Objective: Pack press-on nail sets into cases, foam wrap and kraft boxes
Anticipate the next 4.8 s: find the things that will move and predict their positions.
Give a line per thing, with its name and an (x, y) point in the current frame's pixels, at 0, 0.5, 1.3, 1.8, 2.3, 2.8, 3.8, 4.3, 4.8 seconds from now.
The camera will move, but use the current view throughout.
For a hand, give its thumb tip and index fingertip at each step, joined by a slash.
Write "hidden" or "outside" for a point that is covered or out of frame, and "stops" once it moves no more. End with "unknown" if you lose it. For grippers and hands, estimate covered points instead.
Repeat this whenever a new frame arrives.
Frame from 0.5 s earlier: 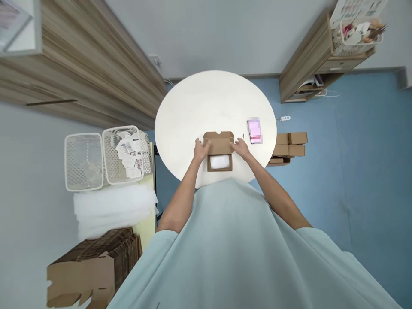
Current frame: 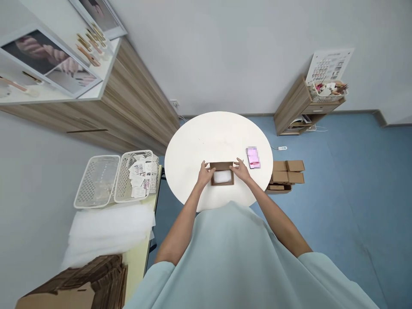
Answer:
small kraft mailer box: (222, 174) (224, 179) (225, 183) (224, 183) (225, 182) (225, 192) (226, 195) (226, 198) (238, 214)
left hand: (215, 168)/(205, 159) (217, 188)/(213, 176) (215, 194)/(217, 191) (215, 195)/(217, 191) (216, 194)/(215, 187) (212, 190)/(212, 190) (214, 196)/(213, 193) (216, 202)/(214, 202) (229, 222)/(228, 222)
right hand: (230, 166)/(235, 157) (234, 186)/(233, 173) (236, 193)/(234, 190) (239, 191)/(233, 187) (237, 189)/(234, 184) (237, 185)/(238, 193) (237, 193)/(237, 189) (238, 198)/(237, 195) (251, 216)/(250, 216)

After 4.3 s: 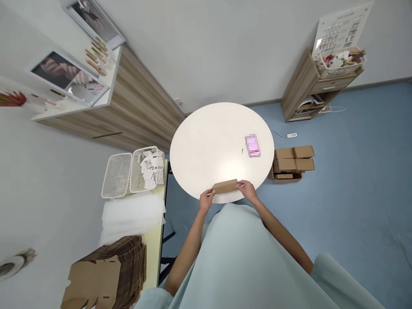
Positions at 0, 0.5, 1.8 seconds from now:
small kraft mailer box: (225, 186) (237, 201) (320, 171)
left hand: (216, 191)/(214, 190) (229, 209)/(228, 209) (311, 179)/(308, 178)
right hand: (237, 186)/(236, 184) (250, 202)/(250, 202) (338, 174)/(333, 176)

